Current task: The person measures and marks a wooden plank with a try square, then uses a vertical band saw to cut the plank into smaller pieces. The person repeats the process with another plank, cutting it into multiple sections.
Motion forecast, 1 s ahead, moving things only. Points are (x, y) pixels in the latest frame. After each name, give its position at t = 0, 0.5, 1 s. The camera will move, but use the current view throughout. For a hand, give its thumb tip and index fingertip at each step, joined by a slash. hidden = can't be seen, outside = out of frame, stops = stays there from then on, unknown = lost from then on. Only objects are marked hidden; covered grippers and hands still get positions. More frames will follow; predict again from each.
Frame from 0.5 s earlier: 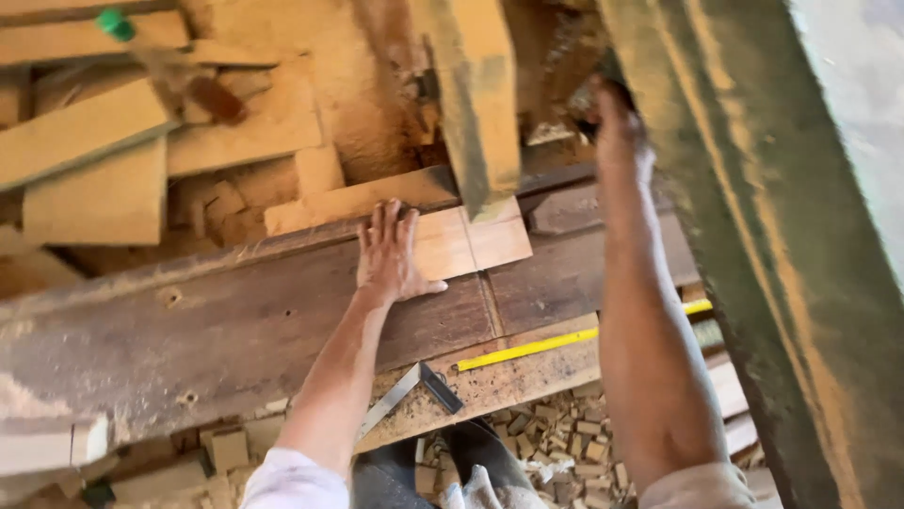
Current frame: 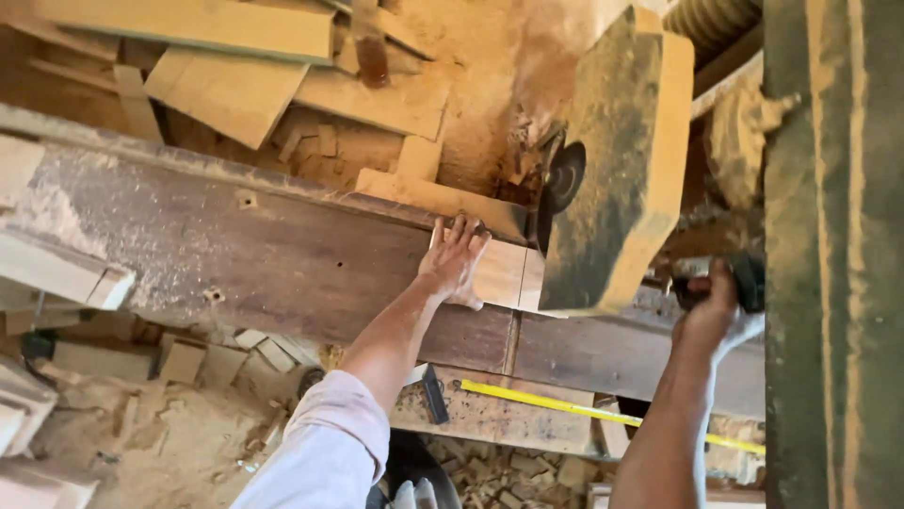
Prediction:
radial saw head with dusty blade guard and black handle: (631, 173) (620, 198) (625, 229)
right hand: (731, 255)/(708, 269) (716, 284)/(706, 304) (709, 339)/(717, 340)

